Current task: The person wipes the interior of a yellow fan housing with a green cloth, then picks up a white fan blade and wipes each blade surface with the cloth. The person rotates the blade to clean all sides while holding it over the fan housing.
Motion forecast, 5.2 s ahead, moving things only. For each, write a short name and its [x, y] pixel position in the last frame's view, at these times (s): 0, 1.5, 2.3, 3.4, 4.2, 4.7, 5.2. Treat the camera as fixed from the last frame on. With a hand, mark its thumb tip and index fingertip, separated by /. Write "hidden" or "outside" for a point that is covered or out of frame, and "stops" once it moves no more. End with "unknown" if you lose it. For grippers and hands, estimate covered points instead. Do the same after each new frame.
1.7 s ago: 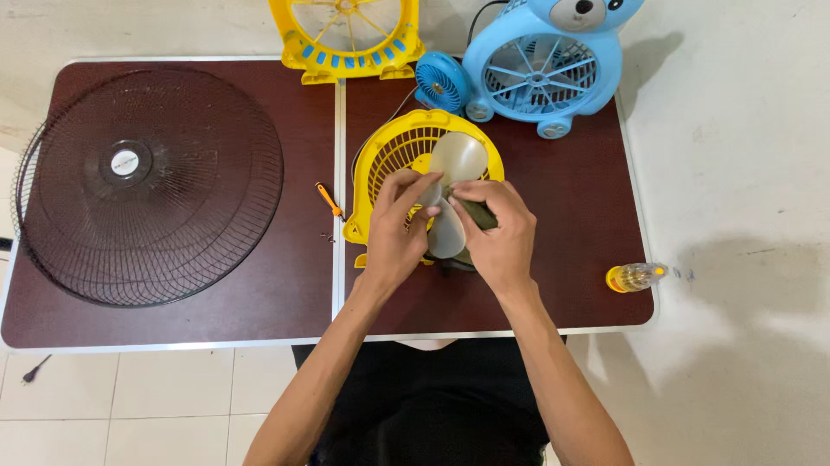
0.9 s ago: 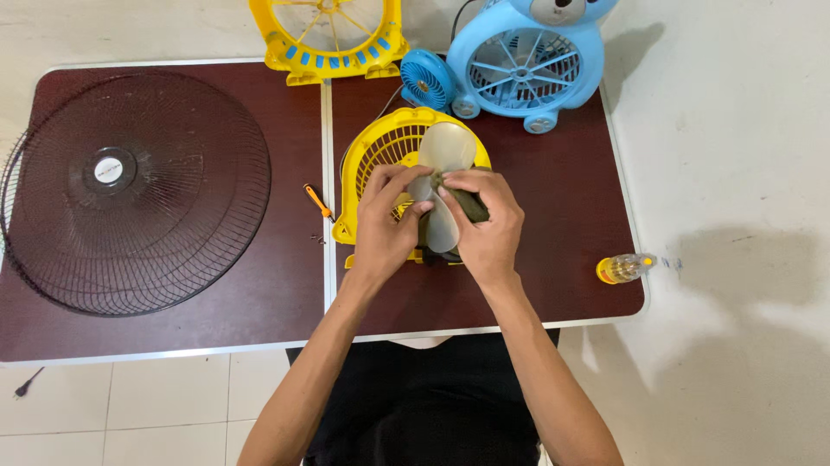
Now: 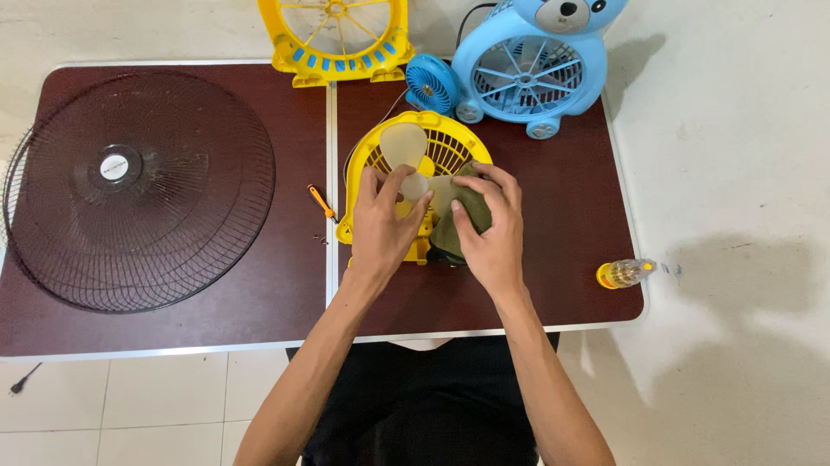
translucent white fan blade: [415, 186] [410, 203] [423, 208] stops
olive green cloth: [464, 214] [453, 200] [461, 205] [462, 209] [465, 211] [461, 208] [461, 201]
left hand: [429, 195]/[411, 167] [404, 216]/[411, 185] [418, 221]/[424, 191] [414, 219]/[420, 192] [417, 221]/[422, 192] stops
right hand: [453, 203]/[458, 180] [437, 221]/[440, 193] [447, 216]/[450, 195] [451, 205]/[458, 186] [455, 203]/[465, 186] [446, 213]/[449, 192] [447, 209]/[440, 185]

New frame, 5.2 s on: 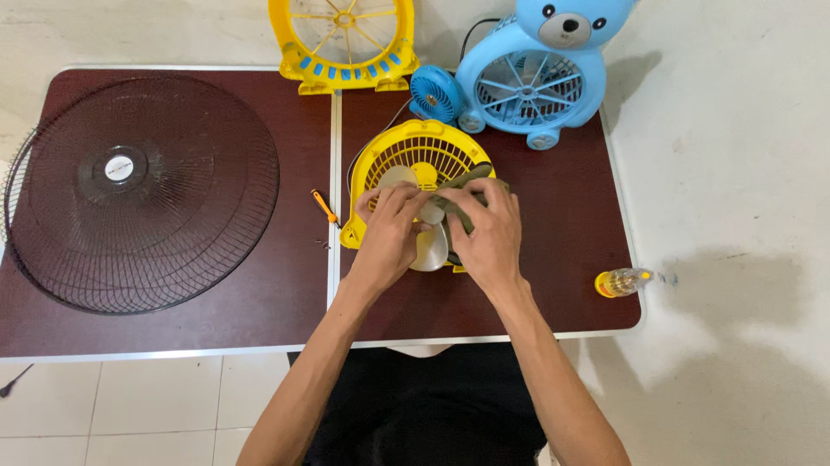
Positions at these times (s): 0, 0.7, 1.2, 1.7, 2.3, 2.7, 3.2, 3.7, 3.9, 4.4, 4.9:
translucent white fan blade: [431, 211] [429, 210] [424, 207] [426, 207] [426, 206] [428, 210] [423, 211] [413, 207] [415, 202] [419, 204] [422, 204]
olive green cloth: [467, 207] [472, 213] [466, 208] [466, 208] [476, 211] [467, 207] [464, 208] [474, 206] [457, 191] [460, 196] [460, 198]
right hand: [452, 215]/[447, 191] [454, 217]/[460, 197] [449, 220]/[449, 201] [451, 215]/[452, 198] [464, 200]/[472, 186] [457, 212]/[459, 194] [450, 222]/[449, 204] [468, 195]/[468, 176] [437, 209]/[438, 173] [444, 226]/[443, 193] [447, 228]/[444, 195]

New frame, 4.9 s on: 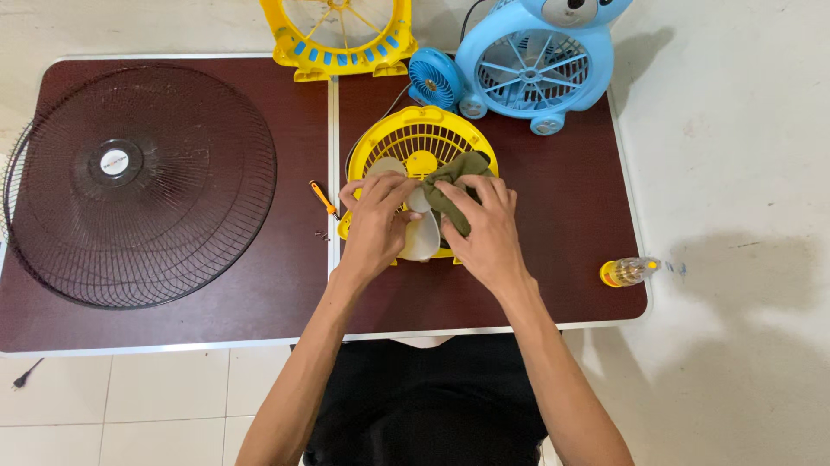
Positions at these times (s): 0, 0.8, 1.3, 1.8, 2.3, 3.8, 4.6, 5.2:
translucent white fan blade: [419, 199] [410, 191] [413, 188] [417, 187] [417, 186] [417, 191] [397, 176] [413, 178]
olive green cloth: [458, 192] [462, 213] [460, 190] [455, 203] [454, 209] [452, 206] [462, 208] [452, 187]
left hand: [418, 212]/[419, 184] [412, 206]/[407, 176] [418, 206]/[408, 176] [415, 206]/[412, 164] [410, 201]/[400, 150] [409, 199]/[415, 162] [394, 194]/[402, 159] [415, 194]/[410, 160]
right hand: [445, 223]/[442, 189] [454, 229]/[446, 196] [451, 230]/[431, 186] [444, 226]/[429, 181] [440, 222]/[431, 175] [441, 209]/[444, 182] [458, 213]/[454, 181] [436, 222]/[424, 185]

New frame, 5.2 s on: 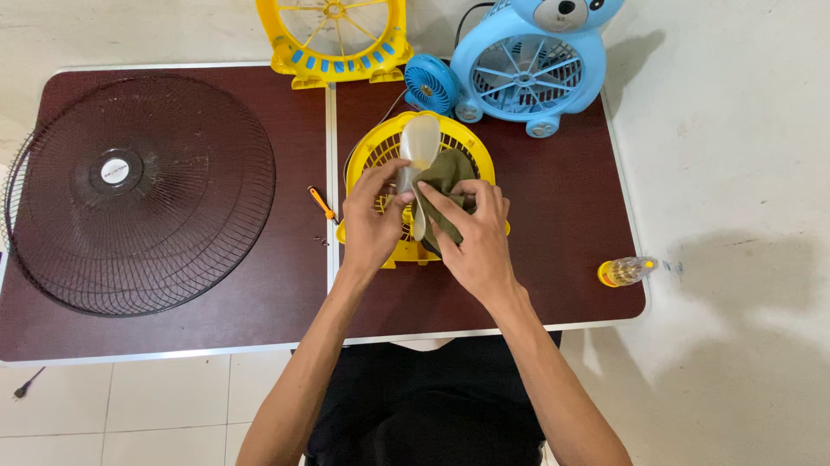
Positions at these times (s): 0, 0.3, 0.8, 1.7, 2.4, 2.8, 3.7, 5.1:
olive green cloth: [447, 189] [453, 196] [457, 185] [442, 182] [446, 194] [464, 197] [454, 223] [460, 221]
right hand: [433, 224]/[420, 187] [443, 219]/[426, 176] [441, 217]/[423, 174] [431, 209]/[425, 170] [436, 213]/[424, 176] [465, 197]/[476, 166] [443, 217]/[446, 189] [441, 202]/[439, 179]

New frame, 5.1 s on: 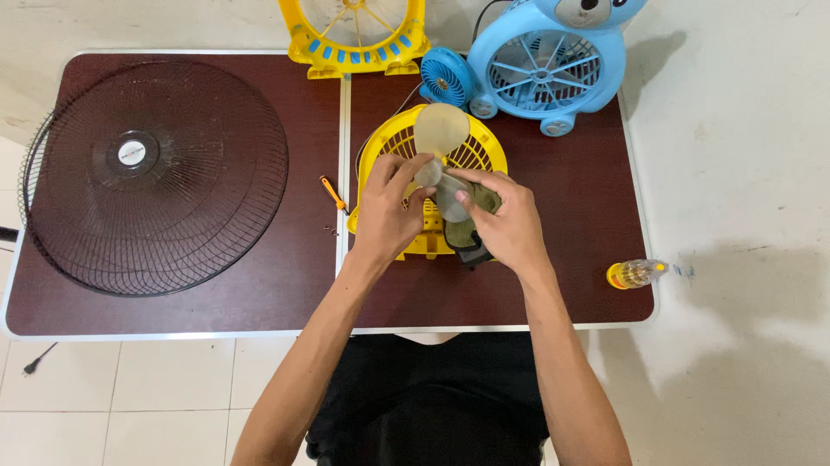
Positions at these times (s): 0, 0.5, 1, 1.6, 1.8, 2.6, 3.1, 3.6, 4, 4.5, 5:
translucent white fan blade: [431, 172] [422, 181] [428, 184] [428, 185] [429, 187] [423, 188] [429, 192] [429, 194] [430, 195] [430, 193] [420, 186]
olive green cloth: [472, 217] [472, 219] [479, 221] [481, 223] [482, 219] [495, 209] [497, 210] [486, 222] [496, 218] [497, 212] [492, 187]
left hand: [430, 189]/[432, 154] [428, 198]/[422, 163] [432, 202]/[426, 167] [434, 202]/[429, 167] [434, 205]/[433, 164] [432, 203]/[425, 168] [421, 209]/[432, 175] [419, 209]/[435, 177] [417, 211]/[433, 178] [420, 211]/[433, 177] [419, 203]/[417, 172]
right hand: [454, 198]/[453, 175] [453, 197]/[449, 177] [457, 199]/[448, 179] [457, 202]/[448, 181] [458, 196]/[460, 182] [460, 188]/[480, 183] [469, 184]/[482, 177] [465, 200]/[458, 179] [463, 196]/[480, 188] [466, 189]/[477, 178] [518, 151]/[503, 148]

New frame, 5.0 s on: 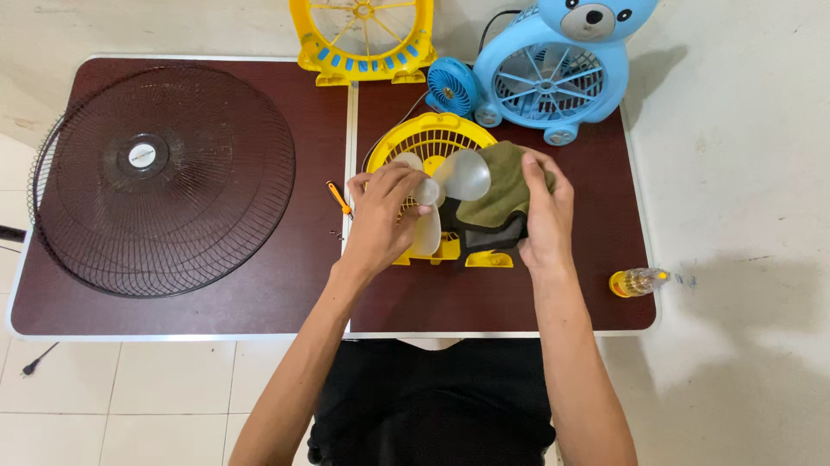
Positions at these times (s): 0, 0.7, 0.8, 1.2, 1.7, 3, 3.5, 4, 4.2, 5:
olive green cloth: [497, 194] [475, 217] [477, 219] [492, 208] [492, 210] [483, 181] [483, 180] [486, 185] [477, 185] [472, 200]
right hand: [523, 160]/[508, 156] [489, 178]/[475, 170] [489, 179]/[474, 170] [507, 178]/[494, 160] [482, 180]/[487, 173] [462, 204]/[465, 185] [464, 196]/[471, 180] [467, 186]/[476, 173] [458, 194]/[464, 180] [450, 214]/[454, 197]

